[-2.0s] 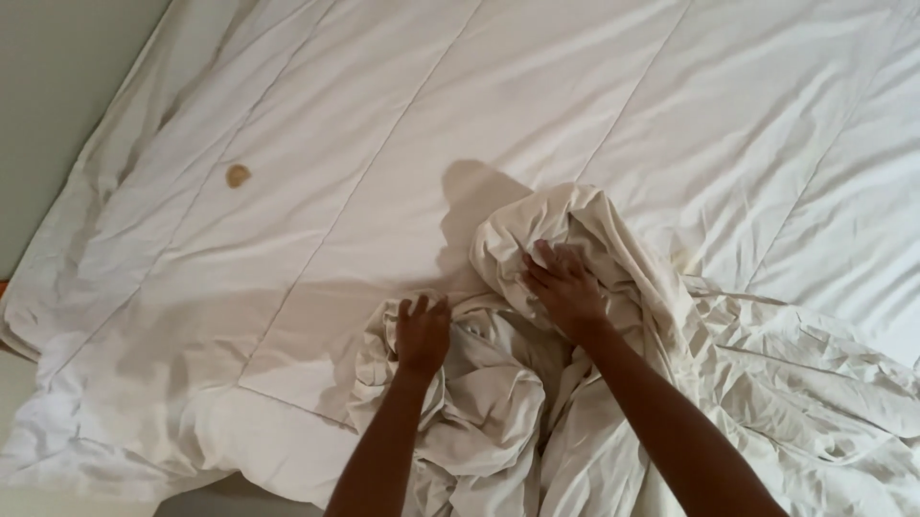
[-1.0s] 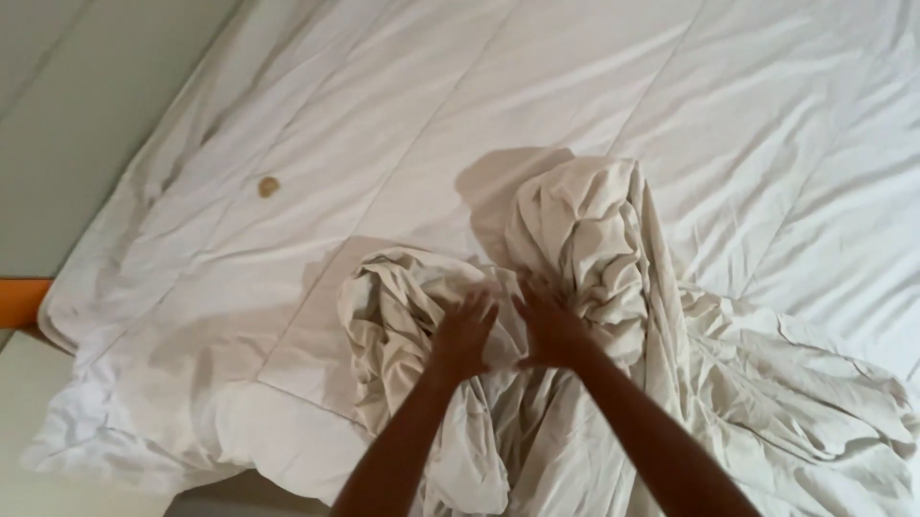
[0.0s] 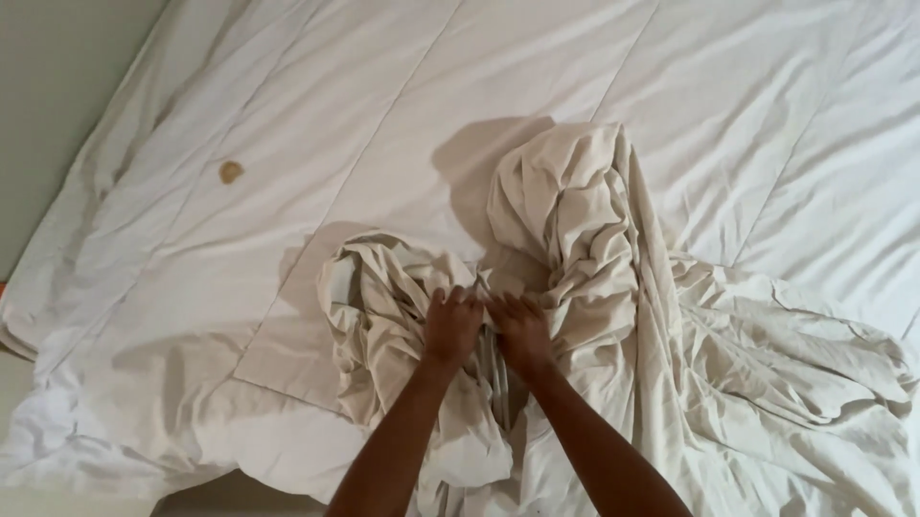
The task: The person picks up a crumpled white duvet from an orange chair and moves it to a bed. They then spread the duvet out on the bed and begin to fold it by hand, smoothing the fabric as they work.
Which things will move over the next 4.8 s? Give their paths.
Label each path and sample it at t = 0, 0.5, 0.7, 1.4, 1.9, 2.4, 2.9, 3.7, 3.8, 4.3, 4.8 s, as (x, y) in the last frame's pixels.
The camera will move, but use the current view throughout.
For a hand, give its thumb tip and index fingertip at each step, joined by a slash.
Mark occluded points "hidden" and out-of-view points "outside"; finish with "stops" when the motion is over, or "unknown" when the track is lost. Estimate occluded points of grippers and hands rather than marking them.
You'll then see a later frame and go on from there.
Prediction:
crumpled off-white duvet cover: (597, 366) (597, 352) (598, 351) (621, 455) (621, 455) (621, 455) (621, 455) (621, 455) (621, 455) (604, 498) (617, 488)
left hand: (475, 317)/(475, 310) (371, 282)/(370, 243) (365, 312)/(361, 272) (435, 428)/(423, 377) (450, 516)/(434, 460) outside outside outside outside outside outside
right hand: (503, 330)/(487, 299) (404, 278)/(379, 244) (414, 311)/(398, 264) (611, 417)/(618, 365) (678, 483)/(690, 427) outside/(729, 486) outside outside outside outside outside

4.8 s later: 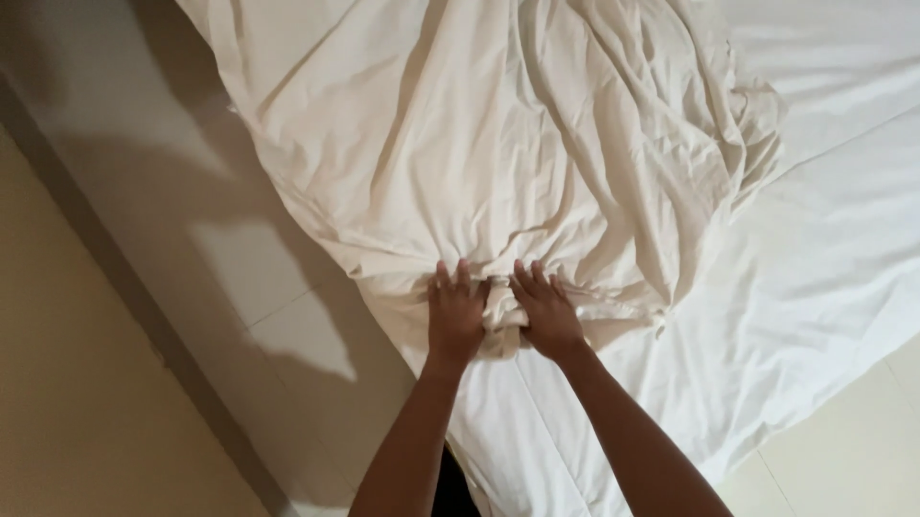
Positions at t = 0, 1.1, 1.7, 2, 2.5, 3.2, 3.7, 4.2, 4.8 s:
crumpled off-white duvet cover: (496, 136) (523, 203) (503, 234) (533, 227) (566, 248) (831, 308) outside outside outside
left hand: (476, 305)/(483, 274) (557, 480)/(544, 417) (624, 396)/(602, 344) (596, 355)/(588, 326) (666, 428)/(666, 391) outside/(879, 507) outside outside outside
right hand: (519, 320)/(512, 276) (616, 461)/(617, 405) (641, 351)/(636, 304) (638, 323)/(630, 273) (678, 351)/(669, 320) outside outside outside outside

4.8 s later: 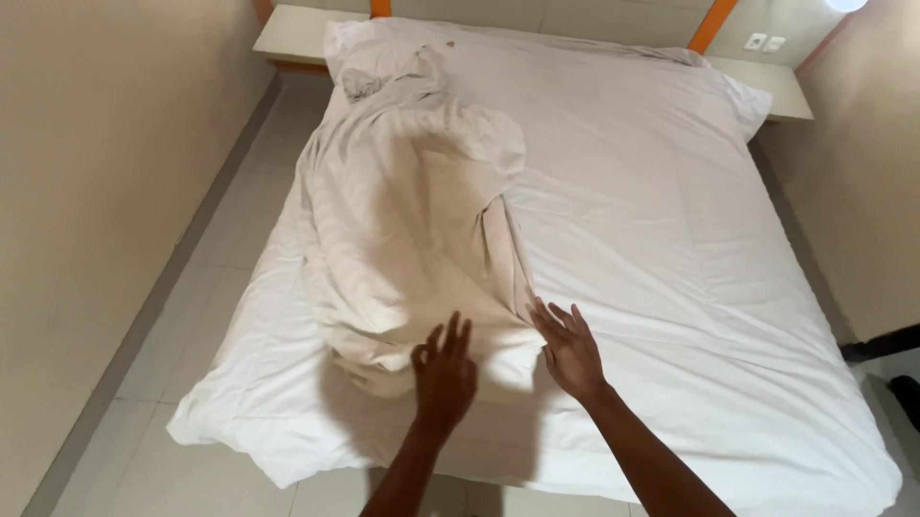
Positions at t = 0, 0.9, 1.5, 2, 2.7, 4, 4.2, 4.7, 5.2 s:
crumpled off-white duvet cover: (413, 223) (418, 222) (427, 220) (419, 232) (438, 243) (419, 238) (416, 231) (427, 225) (441, 204)
left hand: (468, 360)/(466, 322) (479, 362)/(485, 331) (511, 383)/(487, 321) (512, 368)/(513, 333) (529, 383)/(529, 345) (464, 372)/(465, 331) (479, 357)/(454, 311) (507, 332)/(513, 295) (516, 318)/(486, 285)
right hand: (549, 344)/(531, 307) (510, 352)/(508, 291) (534, 355)/(505, 312) (546, 345)/(520, 304) (617, 335)/(601, 295) (540, 321)/(525, 281) (513, 322)/(495, 285) (525, 271)/(523, 250) (543, 264)/(526, 238)

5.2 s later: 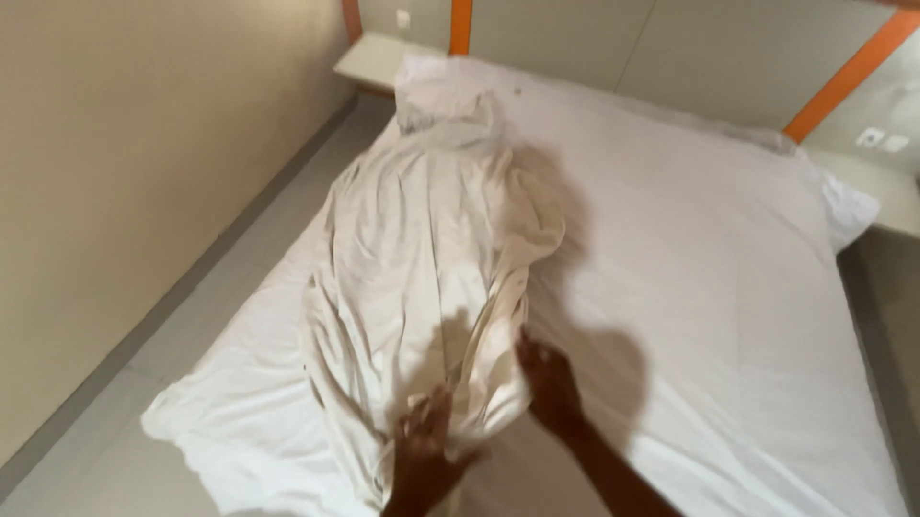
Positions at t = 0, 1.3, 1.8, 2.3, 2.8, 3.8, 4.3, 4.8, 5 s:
crumpled off-white duvet cover: (428, 280) (473, 345) (521, 379) (578, 392) (637, 402) (627, 405) (634, 391) (633, 407) (636, 412)
left hand: (469, 440)/(443, 392) outside outside outside outside/(765, 513) outside outside outside outside
right hand: (529, 376)/(513, 341) (586, 507)/(552, 467) outside/(627, 484) (756, 458)/(729, 425) outside/(760, 505) (745, 481)/(739, 437) outside/(771, 488) (748, 493)/(731, 473) (743, 468)/(715, 455)

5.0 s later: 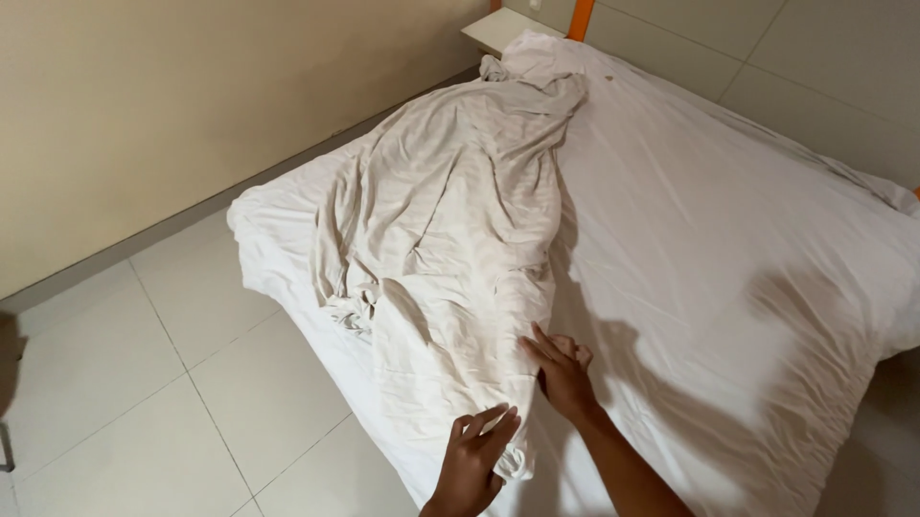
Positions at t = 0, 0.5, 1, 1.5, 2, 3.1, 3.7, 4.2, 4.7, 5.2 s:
crumpled off-white duvet cover: (448, 256) (452, 248) (441, 246) (436, 238) (427, 224) (404, 249) (420, 252) (412, 250) (419, 262) (440, 274)
left hand: (492, 470)/(513, 417) (459, 417)/(477, 388) (516, 419)/(514, 391) (478, 415)/(468, 393) (420, 407)/(414, 380) (420, 391)/(411, 366) (453, 357)/(451, 337) (474, 365)/(475, 345) (537, 412)/(544, 392) (628, 461)/(616, 419)
right hand: (547, 369)/(522, 342) (603, 389)/(587, 361) (537, 395)/(524, 363) (487, 399)/(502, 341) (469, 364)/(462, 345) (460, 372)/(450, 346) (474, 357)/(469, 332) (491, 342)/(481, 317) (566, 378)/(549, 359) (645, 442)/(635, 416)

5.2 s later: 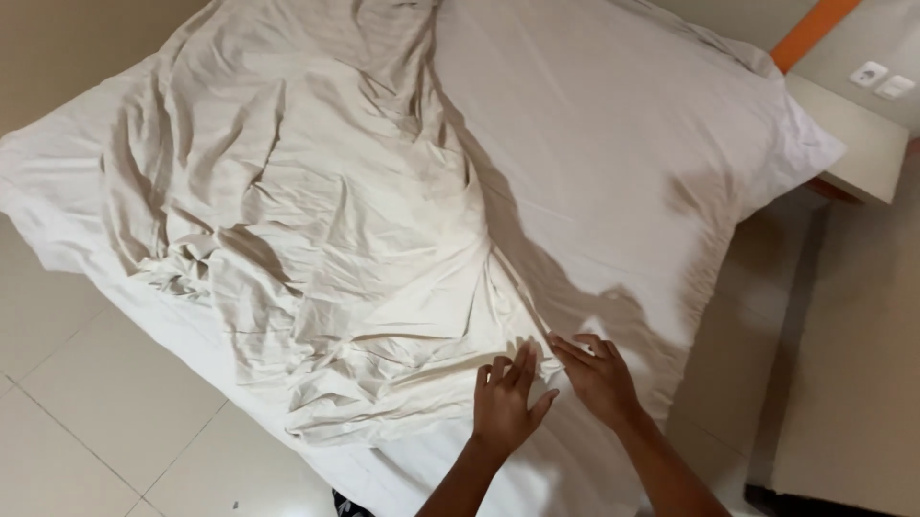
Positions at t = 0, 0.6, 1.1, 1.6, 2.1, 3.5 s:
crumpled off-white duvet cover: (316, 223) (318, 228) (295, 226) (291, 210) (293, 221) (364, 281)
left hand: (549, 390)/(534, 350) (503, 410)/(511, 379) (469, 429)/(457, 393) (443, 379)/(436, 345) (438, 429)/(434, 381) (563, 504)/(578, 473)
right hand: (565, 366)/(553, 342) (519, 381)/(513, 351) (479, 343)/(463, 324) (465, 371)/(449, 355) (467, 336)/(436, 310) (644, 457)/(621, 424)

